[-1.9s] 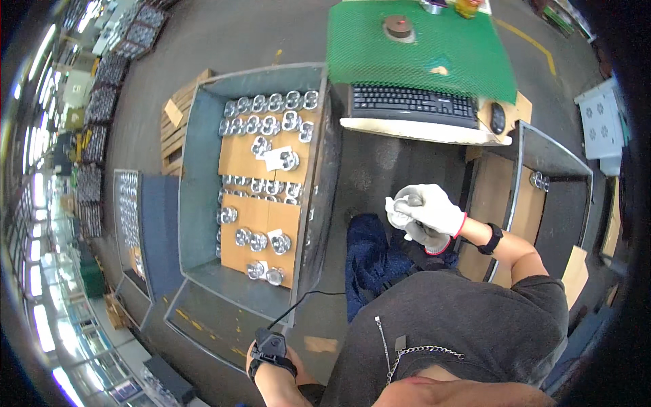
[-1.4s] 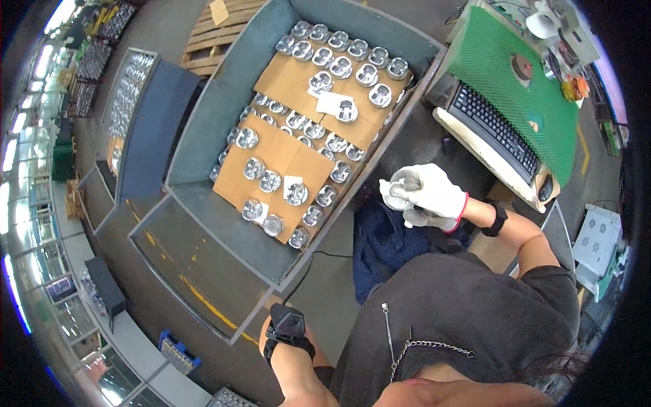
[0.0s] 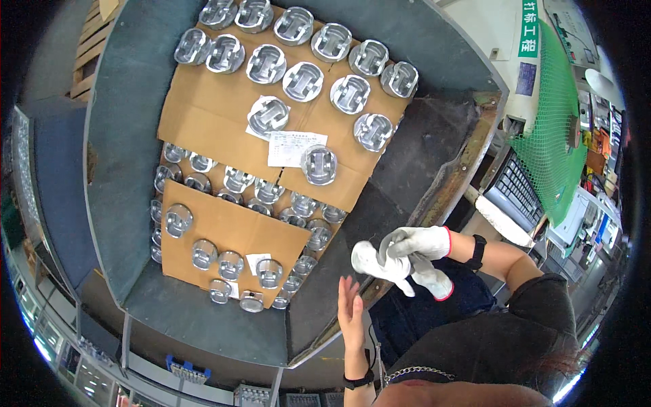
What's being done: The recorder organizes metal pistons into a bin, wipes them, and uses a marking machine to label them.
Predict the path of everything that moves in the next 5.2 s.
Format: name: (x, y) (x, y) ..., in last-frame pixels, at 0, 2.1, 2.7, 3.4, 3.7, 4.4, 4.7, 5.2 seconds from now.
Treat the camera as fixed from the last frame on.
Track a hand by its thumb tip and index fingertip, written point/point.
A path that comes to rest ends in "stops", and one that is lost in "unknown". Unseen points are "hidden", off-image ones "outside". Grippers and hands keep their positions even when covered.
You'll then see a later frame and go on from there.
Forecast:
thin white glove: (376, 264) (331, 344) (453, 299) (476, 252) hidden hidden hidden hidden
grey-palmed work glove with red cuff: (431, 278) (377, 325) (480, 309) hidden hidden hidden hidden hidden
left hand: (356, 295)/(344, 277) (328, 359)/(318, 364) (443, 311)/(447, 310) (469, 267)/(472, 264) (474, 244)/(476, 240) (486, 230)/(487, 226) (488, 224)/(489, 220) (485, 222)/(486, 218)
right hand: (389, 254)/(380, 262) (337, 331)/(333, 326) (491, 299)/(488, 295) (472, 303)/(469, 302) (468, 303)/(463, 302) (455, 249)/(450, 250) (455, 247)/(451, 248) (451, 243)/(447, 243)

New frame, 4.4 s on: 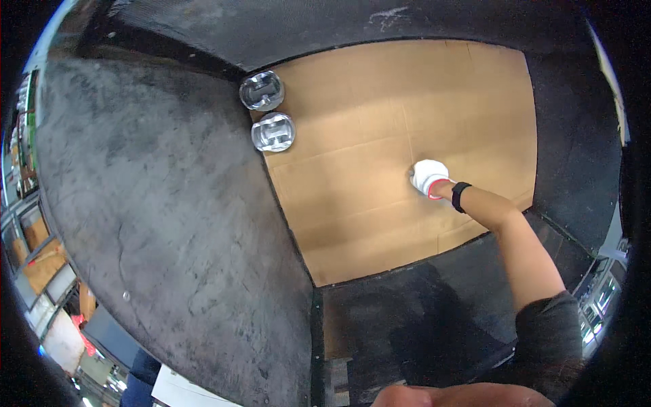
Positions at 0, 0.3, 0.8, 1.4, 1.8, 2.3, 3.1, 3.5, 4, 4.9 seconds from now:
thin white glove: hidden hidden hidden (463, 361) (460, 388) (489, 377) (515, 362) (514, 357) (512, 372) (504, 386)
grey-palmed work glove with red cuff: hidden hidden hidden outside outside outside (466, 400) (471, 389) (476, 377) (486, 399)
left hand: (385, 370)/(381, 371) (377, 371)/(373, 372) (381, 383)/(378, 383) (459, 360)/(457, 361) (475, 382)/(470, 387) (499, 371)/(493, 376) (524, 361)/(518, 362) (523, 360)/(518, 358) (520, 376)/(522, 371) (504, 386)/(499, 386)
right hand: (412, 176)/(418, 176) (409, 180)/(414, 180) (414, 232)/(418, 232) outside outside outside (474, 395)/(469, 392) (456, 357)/(451, 355) (481, 375)/(479, 371) (507, 393)/(503, 392)

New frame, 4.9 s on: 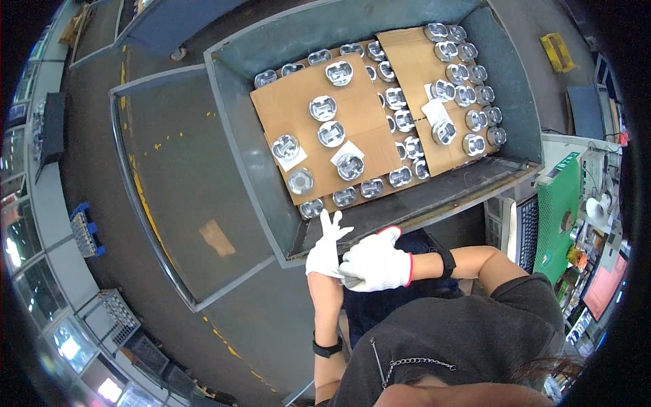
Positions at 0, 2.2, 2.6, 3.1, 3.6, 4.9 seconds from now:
thin white glove: (325, 249) (293, 256) (300, 259) hidden hidden hidden
grey-palmed work glove with red cuff: (384, 238) (357, 279) (360, 283) (360, 259) (354, 205) (331, 222)
left hand: (335, 260)/(333, 236) (291, 238)/(288, 224) (296, 248)/(293, 229) (293, 230)/(304, 214) (338, 235)/(342, 229) (328, 225)/(332, 218)
right hand: (348, 285)/(350, 271) (320, 278)/(329, 271) (323, 285)/(325, 281) (330, 241)/(333, 244) (357, 163)/(352, 171) (340, 248)/(342, 244)

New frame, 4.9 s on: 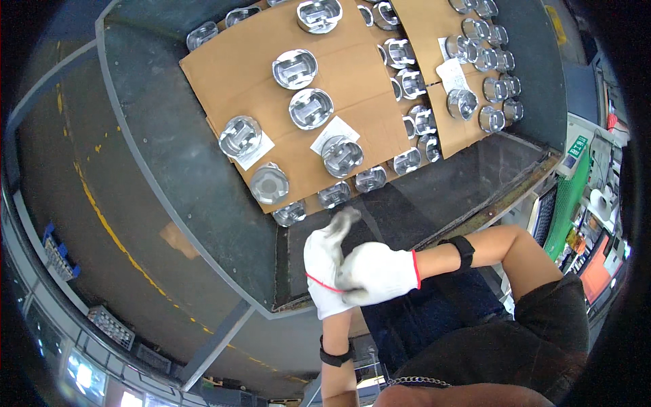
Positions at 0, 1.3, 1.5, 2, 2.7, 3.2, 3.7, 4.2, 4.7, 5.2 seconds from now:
silver metal piston: (342, 156) (342, 156) (342, 156) (342, 156) (342, 156) (339, 161) (343, 162) (343, 159) (382, 143) (392, 152)
silver metal piston: (310, 108) (310, 108) (310, 108) (310, 108) (310, 108) (311, 111) (321, 117) (325, 120) (377, 98) (391, 106)
left hand: (323, 254)/(326, 239) (307, 221)/(302, 197) (327, 229)/(313, 204) (212, 253)/(196, 234) (178, 199)/(147, 193) (184, 200)/(149, 193) (187, 196)/(152, 188) (187, 190)/(152, 183) (179, 191)/(149, 184) (314, 129)/(298, 102)
right hand: (348, 298)/(350, 287) (344, 326)/(351, 314) (350, 338)/(352, 326) (338, 273)/(342, 264) (381, 166)/(376, 153) (320, 147)/(311, 136) (322, 149)/(317, 135) (325, 149)/(321, 132) (384, 138)/(375, 127) (394, 144)/(390, 134)

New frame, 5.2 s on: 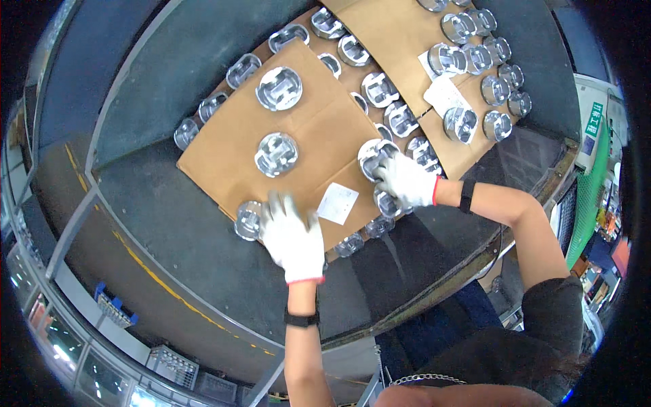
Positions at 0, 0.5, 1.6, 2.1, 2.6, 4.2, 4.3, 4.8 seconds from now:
silver metal piston: (391, 201) (392, 216) (420, 262) (442, 313) (464, 347) (562, 256) (568, 243) (575, 236)
silver metal piston: (378, 160) (387, 163) (450, 188) (485, 248) (527, 335) (590, 267) (595, 254) (603, 246)
silver metal piston: (276, 154) (290, 147) (301, 129) (331, 209) (360, 380) (585, 255) (587, 245) (600, 244)
silver metal piston: (279, 89) (279, 89) (278, 93) (303, 172) (353, 392) (595, 237) (596, 227) (600, 232)
left hand: (305, 215)/(283, 196) (302, 163)/(293, 154) (288, 131)/(288, 111) (309, 212)/(302, 189) (350, 366)/(345, 358) (582, 242)/(582, 236) (583, 231)/(584, 226) (584, 245)/(588, 237)
right hand: (391, 194)/(385, 185) (398, 208)/(388, 197) (428, 248)/(427, 231) (455, 304)/(452, 289) (483, 351)/(486, 340) (574, 261)/(573, 258) (580, 247)/(580, 245) (583, 245)/(589, 238)

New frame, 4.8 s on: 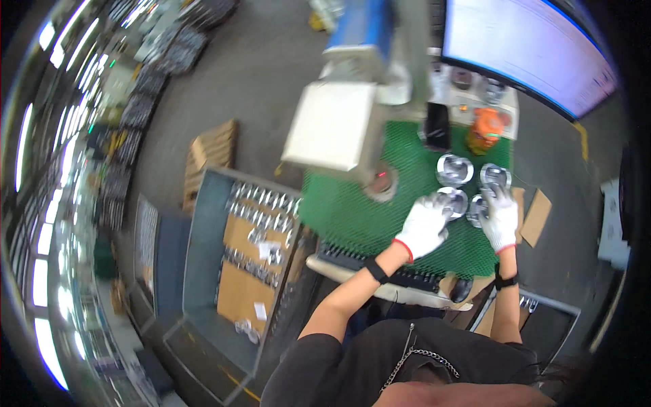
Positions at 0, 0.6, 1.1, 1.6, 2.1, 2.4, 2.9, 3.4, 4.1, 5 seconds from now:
white paper slip: (260, 310) (260, 310) (260, 310) (260, 310) (260, 310) (270, 312) (243, 314) (230, 335) outside (468, 384)
left hand: (444, 230)/(448, 212) (296, 360)/(292, 360) (287, 358)/(285, 356) (268, 341)/(272, 348) (269, 344)/(271, 344) (269, 345)/(271, 345) (270, 344)/(272, 344) (269, 331)/(275, 335) (340, 393)/(348, 390) (461, 365)/(464, 359)
right hand: (484, 212)/(486, 193) (305, 347)/(298, 344) (275, 347)/(272, 345) (251, 317)/(249, 312) (271, 304)/(262, 295) (274, 300)/(274, 298) (250, 317)/(256, 315) (239, 339)/(244, 332) (334, 401)/(350, 390) (471, 388)/(473, 377)

